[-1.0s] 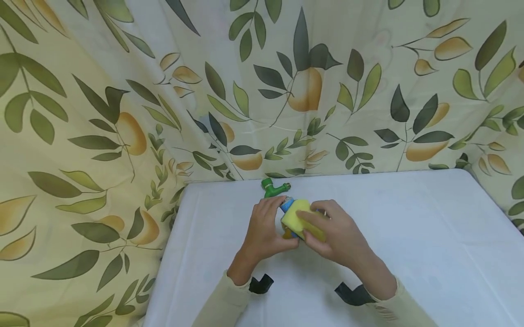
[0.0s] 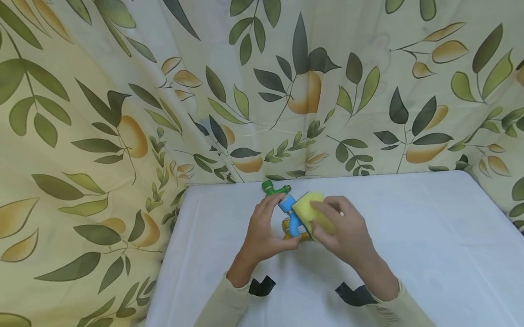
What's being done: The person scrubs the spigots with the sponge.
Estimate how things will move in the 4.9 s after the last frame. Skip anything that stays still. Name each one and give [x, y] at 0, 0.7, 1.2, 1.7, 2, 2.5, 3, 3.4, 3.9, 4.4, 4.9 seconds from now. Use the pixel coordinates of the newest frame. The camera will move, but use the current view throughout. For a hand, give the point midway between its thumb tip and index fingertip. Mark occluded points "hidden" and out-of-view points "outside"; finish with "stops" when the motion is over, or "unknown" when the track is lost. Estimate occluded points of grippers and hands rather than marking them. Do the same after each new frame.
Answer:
yellow sponge with dark scouring side: [311, 212] [314, 204] [308, 231] [312, 212] [313, 212] [310, 224] [317, 214] [310, 217] [317, 212] [303, 226] [302, 232]
blue spigot: [292, 214] [298, 220] [290, 215] [294, 221] [294, 221] [290, 227] [298, 226] [292, 227] [298, 225] [292, 204] [292, 205]
left hand: [304, 215] [309, 218] [311, 219] [309, 215] [309, 216] [313, 223] [312, 219] [312, 216] [299, 218] [300, 219] [298, 214]

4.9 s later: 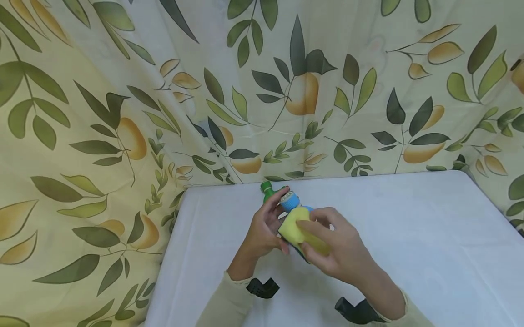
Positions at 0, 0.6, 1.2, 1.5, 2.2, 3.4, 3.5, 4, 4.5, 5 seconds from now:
yellow sponge with dark scouring side: [300, 232] [312, 207] [301, 230] [299, 214] [315, 209] [297, 227] [305, 215] [303, 226] [307, 217] [320, 207]
blue spigot: [291, 205] [297, 223] [291, 204] [292, 236] [286, 206] [290, 196] [284, 200] [283, 202] [288, 214] [292, 220]
left hand: [296, 214] [296, 216] [296, 214] [298, 214] [285, 204] [286, 203] [286, 203] [291, 209] [294, 214] [306, 220]
right hand: [309, 229] [318, 213] [310, 223] [311, 218] [327, 205] [310, 220] [310, 220] [310, 220] [319, 211] [331, 206]

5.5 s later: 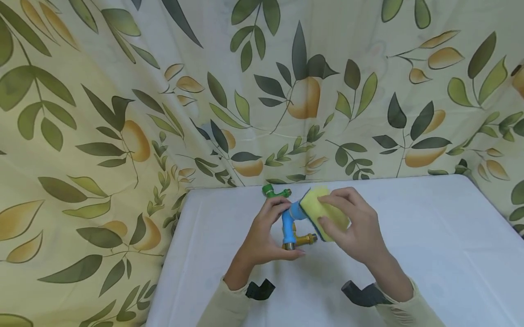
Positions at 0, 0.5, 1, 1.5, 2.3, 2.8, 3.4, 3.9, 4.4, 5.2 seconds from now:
yellow sponge with dark scouring side: [322, 213] [317, 216] [322, 205] [320, 203] [316, 200] [318, 203] [324, 202] [320, 206] [316, 210] [314, 204]
blue spigot: [290, 221] [289, 223] [293, 223] [290, 224] [290, 222] [300, 216] [292, 212] [288, 211] [292, 220] [301, 227]
left hand: [309, 228] [311, 229] [312, 230] [314, 226] [310, 224] [307, 213] [302, 214] [302, 211] [303, 217] [307, 226]

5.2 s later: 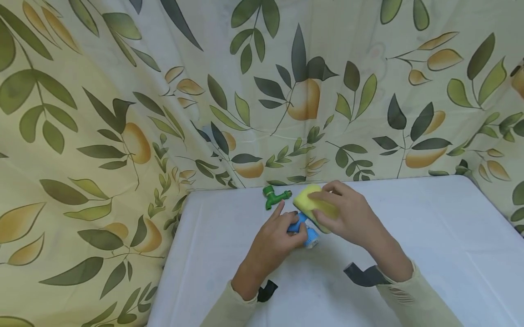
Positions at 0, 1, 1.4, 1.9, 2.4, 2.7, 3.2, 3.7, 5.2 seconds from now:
yellow sponge with dark scouring side: [314, 205] [325, 207] [329, 208] [329, 206] [347, 220] [352, 226] [351, 230] [350, 229] [308, 222]
blue spigot: [301, 228] [286, 210] [288, 209] [288, 209] [278, 203] [284, 211] [286, 215] [282, 218] [282, 218]
green spigot: [274, 197] [274, 197] [274, 197] [274, 197] [274, 197] [274, 197] [274, 197] [276, 195] [301, 207]
left hand: [308, 227] [298, 207] [297, 209] [298, 208] [284, 204] [288, 213] [290, 216] [278, 197] [304, 222]

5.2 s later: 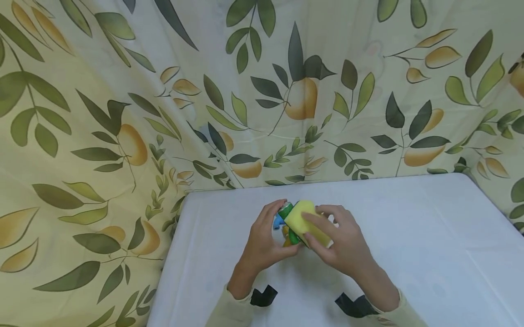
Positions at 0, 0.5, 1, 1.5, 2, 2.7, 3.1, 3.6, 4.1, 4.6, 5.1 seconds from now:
yellow sponge with dark scouring side: [307, 223] [316, 217] [320, 209] [307, 219] [306, 224] [319, 206] [318, 213] [309, 220] [309, 231] [310, 221] [308, 234]
green spigot: [290, 221] [297, 226] [303, 226] [298, 236] [294, 234] [296, 224] [294, 224] [300, 243] [295, 245] [297, 238] [283, 234]
left hand: [303, 222] [306, 225] [309, 227] [306, 223] [307, 222] [303, 222] [306, 223] [311, 227] [311, 230] [313, 233] [310, 227]
right hand: [314, 220] [319, 222] [326, 215] [317, 221] [314, 224] [324, 212] [322, 220] [320, 224] [317, 228] stops

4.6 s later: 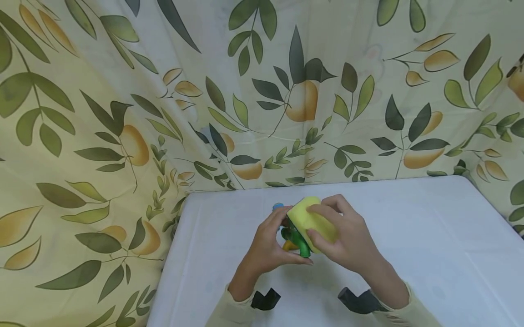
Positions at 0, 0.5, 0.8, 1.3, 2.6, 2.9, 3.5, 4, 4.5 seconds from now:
yellow sponge with dark scouring side: [310, 222] [308, 235] [307, 228] [314, 216] [311, 214] [310, 224] [300, 221] [306, 228] [314, 209]
green spigot: [297, 237] [284, 233] [284, 234] [295, 231] [295, 233] [290, 228] [285, 239] [285, 240] [295, 232]
left hand: [313, 234] [310, 228] [307, 223] [306, 225] [295, 219] [295, 219] [295, 221] [294, 223] [307, 235]
right hand: [317, 226] [317, 229] [317, 226] [320, 220] [316, 222] [315, 228] [313, 222] [316, 227] [324, 213]

